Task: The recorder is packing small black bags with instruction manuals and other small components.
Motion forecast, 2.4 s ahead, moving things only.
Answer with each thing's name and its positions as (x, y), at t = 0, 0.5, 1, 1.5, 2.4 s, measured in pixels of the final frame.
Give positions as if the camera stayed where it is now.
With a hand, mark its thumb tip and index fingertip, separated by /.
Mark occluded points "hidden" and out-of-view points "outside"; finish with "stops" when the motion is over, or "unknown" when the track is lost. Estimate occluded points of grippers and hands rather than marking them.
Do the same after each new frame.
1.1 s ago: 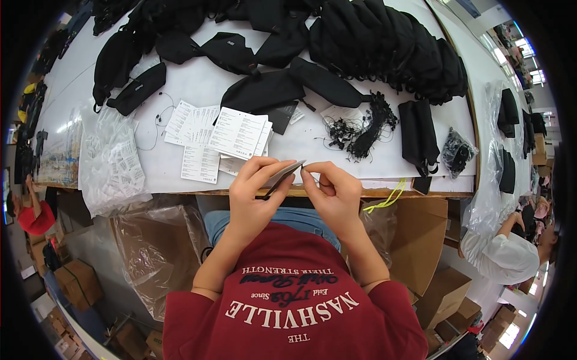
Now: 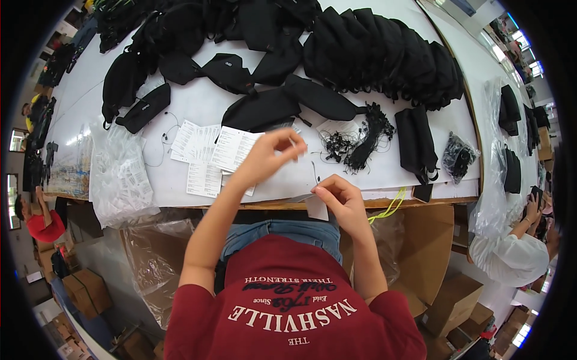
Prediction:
black and grey hang tags on a string: (315, 205) (320, 192) (315, 191) (310, 189) hidden
small black pouch with white logo: (229, 73) (240, 68) (280, 126) (275, 137) (276, 141)
left hand: (304, 149)/(300, 151) (269, 84)/(258, 83) (294, 165)/(301, 158) (280, 167)/(278, 165) (299, 184)/(298, 181)
right hand: (317, 191)/(316, 195) (327, 184)/(324, 187) (306, 171)/(308, 167) (322, 176)/(324, 168) (312, 178)/(311, 181)

